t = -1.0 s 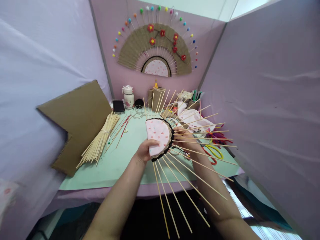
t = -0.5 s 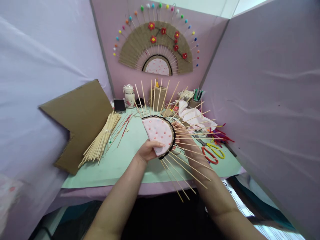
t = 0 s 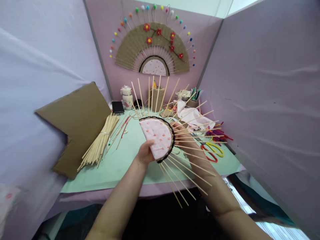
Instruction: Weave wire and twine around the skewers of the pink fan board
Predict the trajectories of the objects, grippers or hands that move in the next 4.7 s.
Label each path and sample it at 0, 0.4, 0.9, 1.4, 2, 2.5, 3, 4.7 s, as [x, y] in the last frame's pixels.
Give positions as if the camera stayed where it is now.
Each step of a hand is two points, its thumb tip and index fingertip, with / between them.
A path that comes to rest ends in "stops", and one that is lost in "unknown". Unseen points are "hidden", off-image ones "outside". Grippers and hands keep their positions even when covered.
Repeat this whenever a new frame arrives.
pink fan board with skewers: [159, 137] [158, 140] [159, 140] [158, 140] [159, 142] stops
black cord: [174, 132] [173, 130] [175, 133] [193, 122] [187, 117] [163, 123] [165, 123] [188, 105]
left hand: [157, 141]/[163, 134] [158, 144]/[162, 134] [158, 145]/[163, 135] [157, 144]/[162, 136] [157, 146]/[162, 138] [154, 149]/[163, 139] [153, 147]/[162, 138] [151, 145]/[163, 134]
right hand: [168, 127]/[169, 129] [171, 127]/[173, 128] [172, 128]/[174, 128] [210, 114]/[208, 113] [196, 105]/[199, 105] [156, 118]/[161, 119] [162, 119]/[165, 121] [205, 85]/[210, 81]

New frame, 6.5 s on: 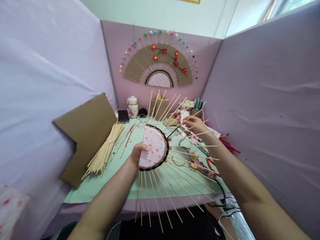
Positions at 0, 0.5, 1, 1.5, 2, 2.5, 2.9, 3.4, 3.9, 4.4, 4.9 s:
pink fan board with skewers: [154, 148] [153, 149] [154, 151] [155, 153] [153, 155] [153, 153] [153, 155] [154, 156] [153, 156] [156, 159] [156, 159]
black cord: [177, 128] [177, 132] [179, 134] [180, 134] [178, 138] [188, 135] [191, 134] [194, 133] [171, 133] [166, 131] [167, 132]
left hand: [147, 150]/[161, 136] [143, 144]/[159, 140] [146, 145]/[160, 142] [148, 146]/[163, 139] [147, 147]/[163, 142] [148, 147]/[162, 144] [148, 147]/[162, 143] [150, 147]/[167, 143] [148, 149]/[163, 146] [151, 153]/[167, 150] [151, 153]/[167, 149]
right hand: [182, 121]/[184, 120] [183, 126]/[185, 126] [185, 128]/[188, 128] [184, 130]/[186, 129] [181, 132]/[183, 132] [199, 125]/[199, 124] [206, 121]/[207, 120] [209, 115]/[211, 115] [170, 121]/[174, 122] [160, 120]/[162, 120] [163, 120]/[165, 120]

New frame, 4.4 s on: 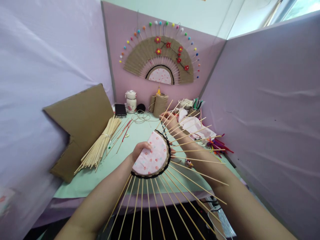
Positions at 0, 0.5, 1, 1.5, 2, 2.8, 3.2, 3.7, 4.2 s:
black cord: [165, 128] [166, 129] [177, 126] [187, 125] [184, 122] [157, 130] [161, 129] [167, 127] [174, 121]
left hand: [149, 149]/[166, 147] [149, 149]/[165, 145] [150, 149]/[167, 145] [150, 149]/[162, 148] [150, 148]/[162, 149] [151, 144]/[163, 144] [152, 145]/[164, 142] [151, 145]/[166, 137] [151, 146]/[164, 144]
right hand: [159, 116]/[162, 116] [163, 116]/[165, 117] [184, 116]/[186, 115] [207, 113]/[206, 109] [200, 106]/[201, 103] [140, 124]/[145, 124] unknown

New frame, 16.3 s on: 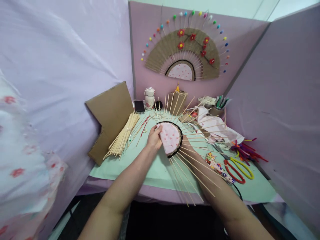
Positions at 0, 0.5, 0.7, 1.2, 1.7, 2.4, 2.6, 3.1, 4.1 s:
pink fan board with skewers: [171, 138] [172, 140] [173, 141] [170, 134] [175, 119] [175, 118] [175, 108] [189, 99] [183, 130]
black cord: hidden [182, 135] [182, 130] [184, 117] [202, 102] [225, 107] [217, 110] [191, 123] [197, 140]
left hand: [163, 125]/[160, 125] [162, 123]/[160, 124] [165, 125]/[163, 124] [168, 113]/[166, 110] [197, 101]/[197, 95] [195, 106]/[196, 103] [191, 92]/[193, 86] [199, 89]/[200, 80] [194, 134]/[199, 127]

